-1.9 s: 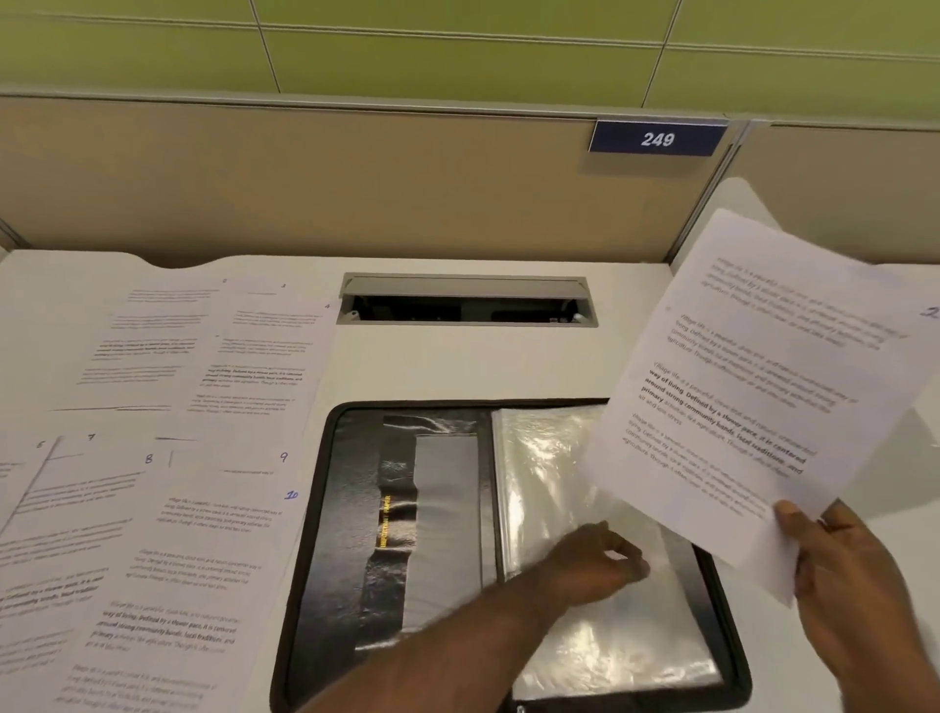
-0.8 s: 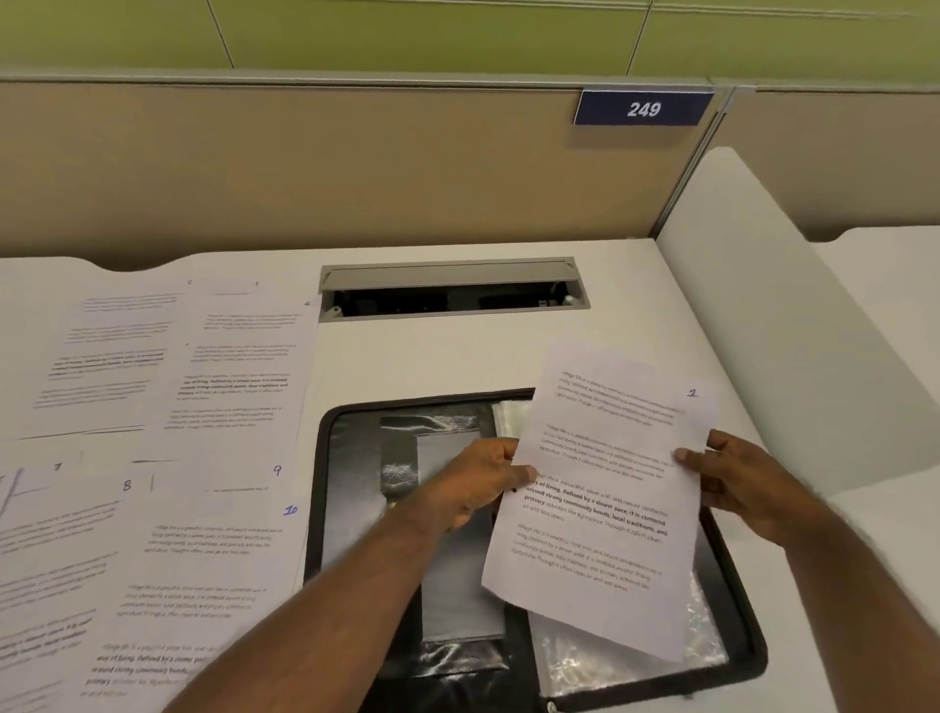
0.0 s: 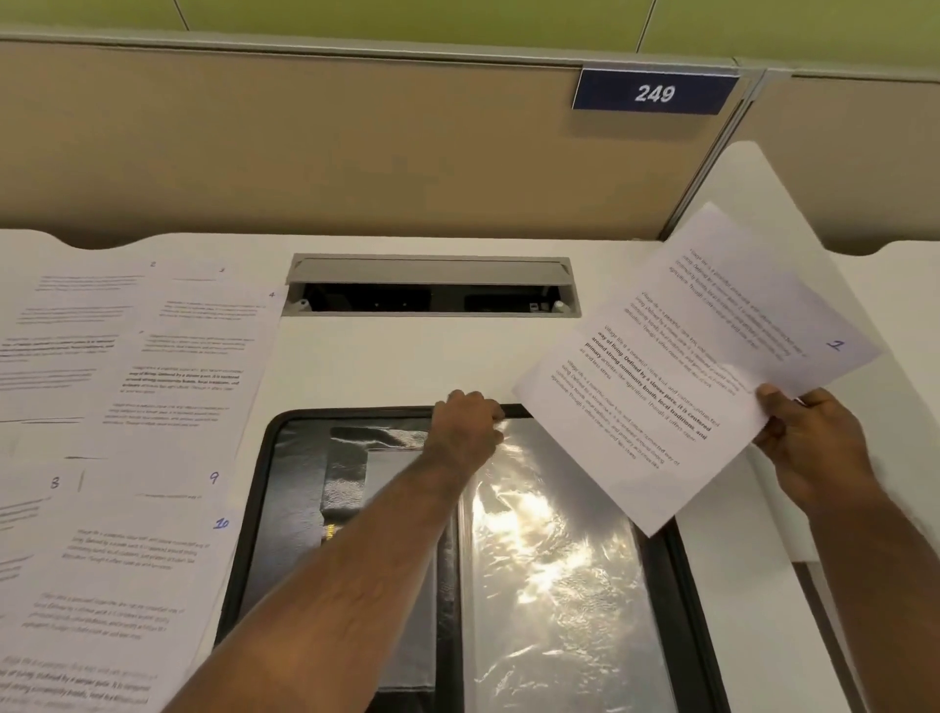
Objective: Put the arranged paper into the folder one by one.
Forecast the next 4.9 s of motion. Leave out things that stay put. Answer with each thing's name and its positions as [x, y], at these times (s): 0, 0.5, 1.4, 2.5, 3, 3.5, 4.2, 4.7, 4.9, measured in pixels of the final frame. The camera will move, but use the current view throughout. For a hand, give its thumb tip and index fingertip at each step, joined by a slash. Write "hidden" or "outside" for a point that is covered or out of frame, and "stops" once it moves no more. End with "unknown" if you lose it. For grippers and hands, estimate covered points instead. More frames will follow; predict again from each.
printed sheet numbered 1: [683, 365] [642, 275] [574, 325] [563, 354] [560, 351] [546, 370] [533, 403] [538, 405] [539, 430]
clear plastic folder sleeve: [561, 566] [556, 557] [555, 552] [555, 543] stops
left hand: [500, 427]/[502, 410] [498, 439]/[502, 438] [484, 429]/[496, 422] [475, 418]/[476, 417] [472, 418]/[472, 421] [467, 413]/[471, 415] [475, 420]/[475, 421] [507, 414]/[507, 420] [504, 414]/[507, 420]
right hand: [762, 386]/[768, 372] [701, 317]/[712, 299] [643, 319]/[642, 306] [616, 348]/[616, 329] [615, 347]/[611, 332] [594, 356]/[591, 338] [564, 372]/[559, 365] [567, 369]/[562, 358] [566, 389]/[561, 380]

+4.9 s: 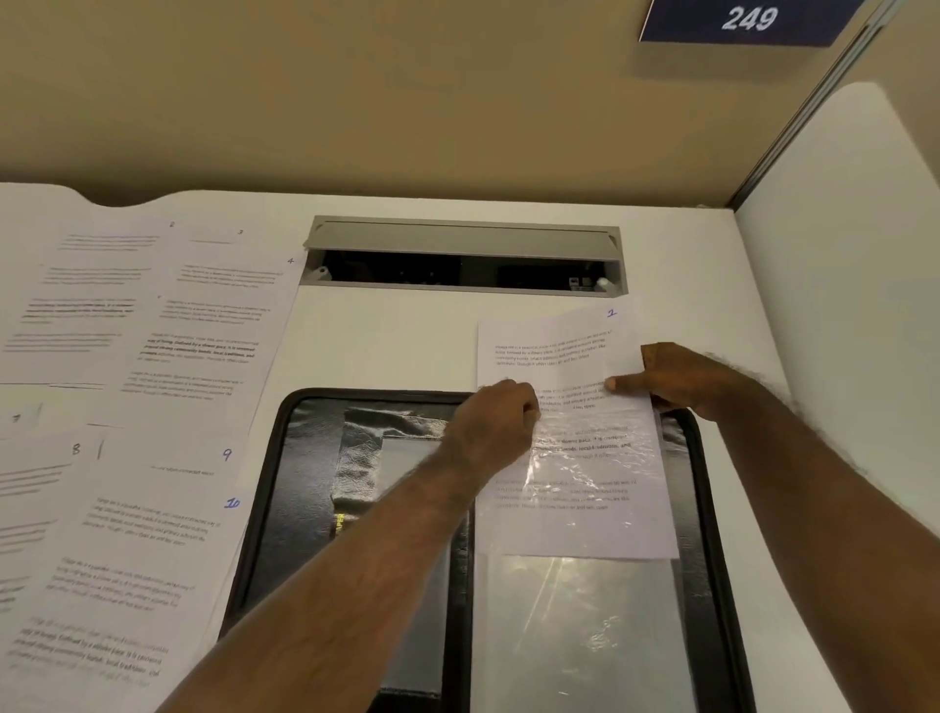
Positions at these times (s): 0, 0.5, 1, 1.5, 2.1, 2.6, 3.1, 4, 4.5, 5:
printed sheet numbered 1: [570, 429] [577, 493] [573, 519] [575, 546] [578, 583] [572, 576] [500, 634] [356, 586] [379, 567] [377, 533]
clear plastic folder sleeve: [577, 559] [577, 559] [576, 560] [576, 563] [577, 566] [573, 566] [504, 614] [357, 582] [379, 564] [376, 527]
left hand: [532, 409]/[534, 415] [526, 404]/[530, 414] [528, 413]/[534, 421] [532, 415]/[535, 422] [530, 413]/[533, 419] [501, 405]/[507, 412] [437, 456]/[460, 456] [322, 595]/[325, 530] [333, 617]/[318, 547] [149, 493]/[141, 437]
right hand: [605, 384]/[600, 372] [619, 411]/[611, 385] [601, 394]/[599, 395] [599, 396]/[577, 396] [645, 398]/[639, 377] [632, 514]/[635, 529] [579, 535]/[515, 524] [348, 622]/[362, 556] [362, 641]/[396, 563] [241, 509]/[290, 434]

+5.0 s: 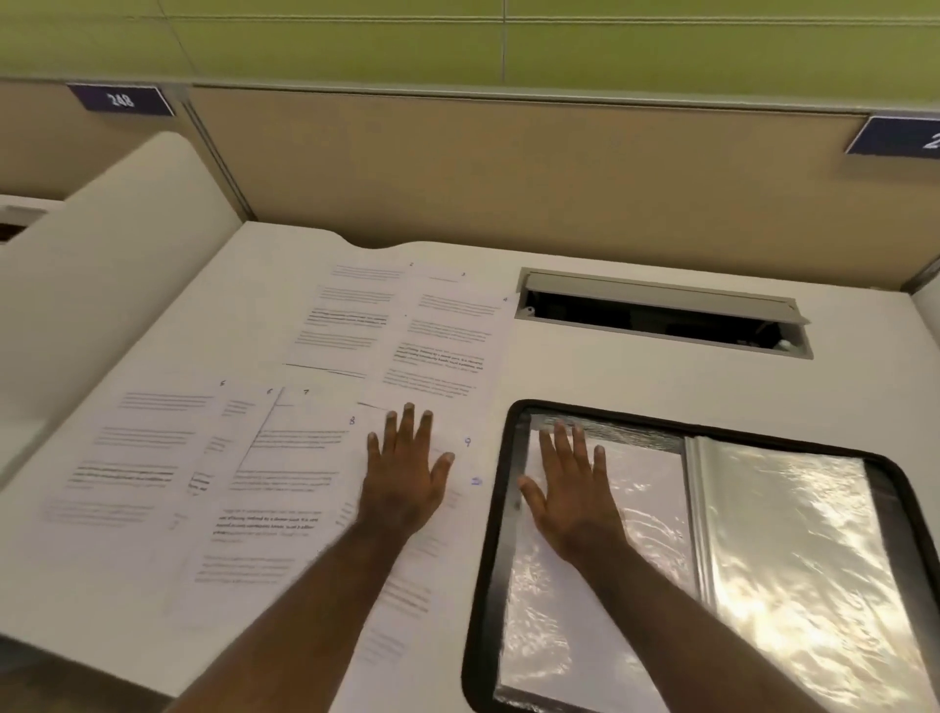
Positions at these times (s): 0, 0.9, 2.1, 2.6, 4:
printed sheet numbered 2: [350, 315] [347, 308] [340, 278] [582, 393] [873, 356]
clear plastic folder sleeve: [808, 581] [808, 581] [808, 581] [808, 581] [787, 595]
left hand: [448, 452]/[424, 413] [297, 351]/[271, 345] [257, 321]/[245, 319] [508, 459]/[487, 422] [728, 452]/[724, 443]
right hand: [523, 474]/[546, 426] [325, 386]/[343, 356] [406, 328]/[398, 336] [643, 441]/[631, 418] [910, 429]/[915, 409]

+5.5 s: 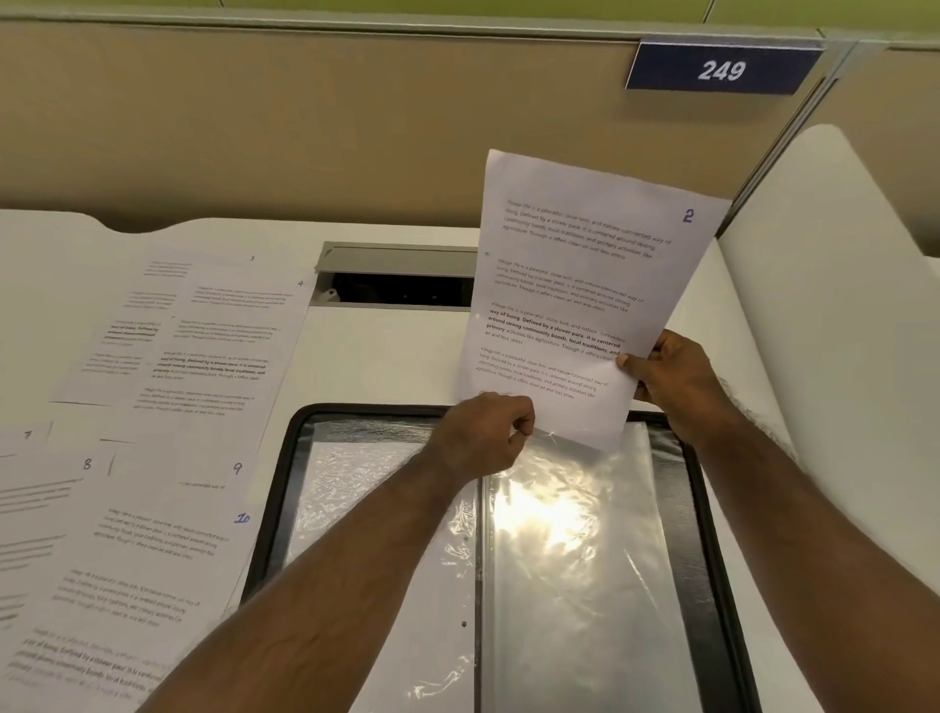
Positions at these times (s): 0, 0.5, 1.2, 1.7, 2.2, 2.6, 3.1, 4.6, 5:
printed sheet numbered 2: [580, 294] [610, 323] [599, 254] [613, 279] [604, 321] [609, 329] [611, 343] [575, 400] [575, 421]
left hand: [517, 432]/[525, 431] [513, 436]/[520, 435] [565, 443]/[581, 437] [570, 439]/[582, 437] [536, 431]/[552, 426] [493, 417]/[502, 424] [493, 417]/[501, 423] [517, 423]/[514, 424] [520, 429]/[519, 431]
right hand: [618, 358]/[620, 335] [654, 374]/[653, 350] [624, 340]/[628, 319] [639, 355]/[645, 338] [645, 375]/[648, 350] [650, 384]/[650, 359] [650, 397]/[647, 373] [630, 408]/[623, 396] [618, 434]/[616, 420]

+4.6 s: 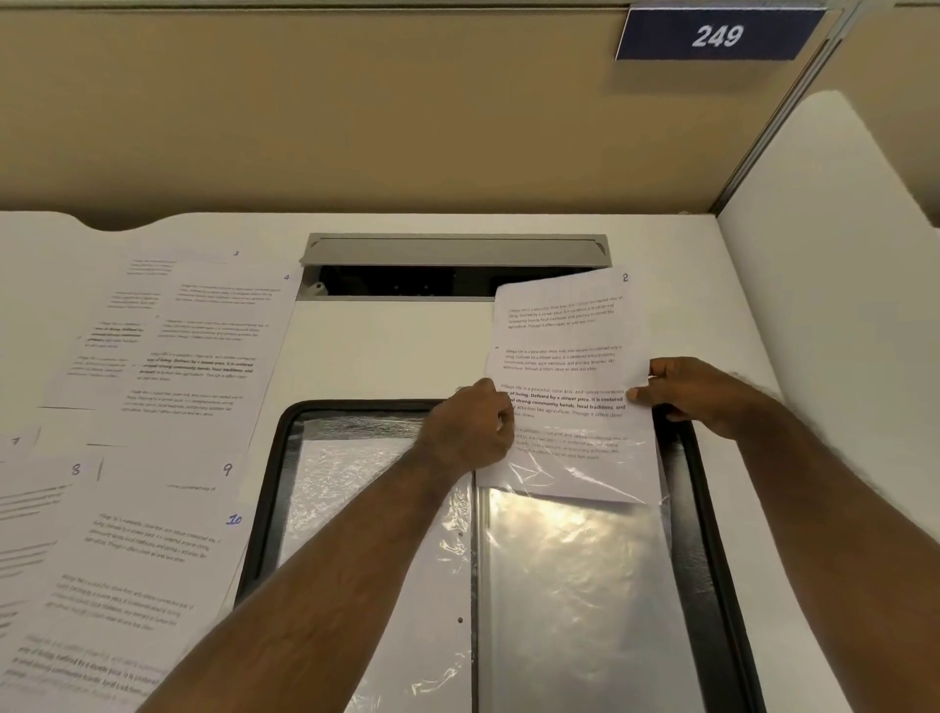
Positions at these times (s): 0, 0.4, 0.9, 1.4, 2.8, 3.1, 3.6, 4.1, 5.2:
printed sheet numbered 2: [570, 390] [570, 411] [566, 402] [566, 430] [580, 547] [579, 577] [580, 584] [408, 593] [360, 538]
clear plastic folder sleeve: [583, 566] [583, 568] [584, 564] [581, 563] [582, 562] [579, 563] [580, 573] [406, 588] [363, 530]
left hand: [510, 415]/[508, 416] [513, 421]/[513, 423] [518, 415]/[521, 420] [522, 423]/[524, 430] [515, 412]/[522, 418] [512, 411]/[519, 416] [496, 448]/[494, 423] [303, 506]/[381, 513] [165, 483]/[157, 433]
right hand: [626, 396]/[619, 384] [614, 423]/[612, 409] [617, 386]/[616, 372] [616, 362]/[623, 364] [594, 402]/[589, 407] [585, 435]/[598, 438] [666, 526]/[617, 553] [407, 658]/[377, 606] [260, 538]/[285, 472]

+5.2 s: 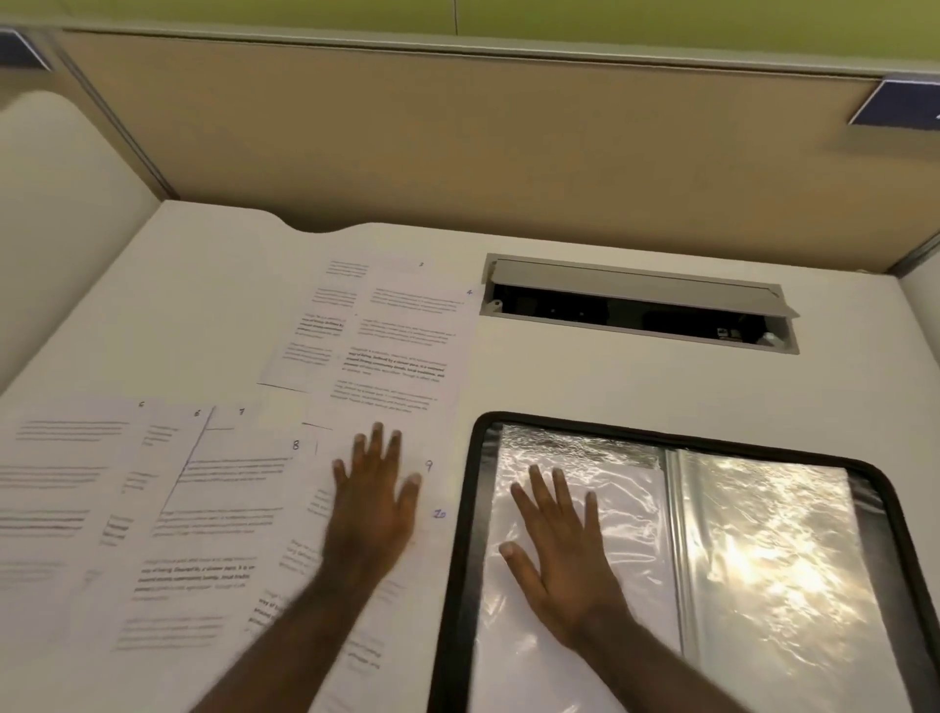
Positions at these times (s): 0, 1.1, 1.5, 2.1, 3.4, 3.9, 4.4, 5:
printed sheet numbered 3: [345, 326] [331, 303] [218, 251] [556, 471] outside [922, 315] [776, 319] [810, 293]
clear plastic folder sleeve: [786, 588] [786, 588] [786, 588] [786, 588] [767, 620] [775, 618] stops
left hand: [412, 472]/[391, 424] [271, 357]/[272, 356] [168, 321]/[166, 317] [485, 583]/[472, 554] [710, 464]/[710, 464] [727, 487]/[723, 480] [728, 483]/[738, 484] [769, 497]/[798, 492]
right hand: [507, 537]/[514, 478] [284, 408]/[291, 379] [340, 417]/[338, 388] [623, 489]/[610, 466] outside outside [845, 382]/[853, 367] [866, 373]/[879, 353]

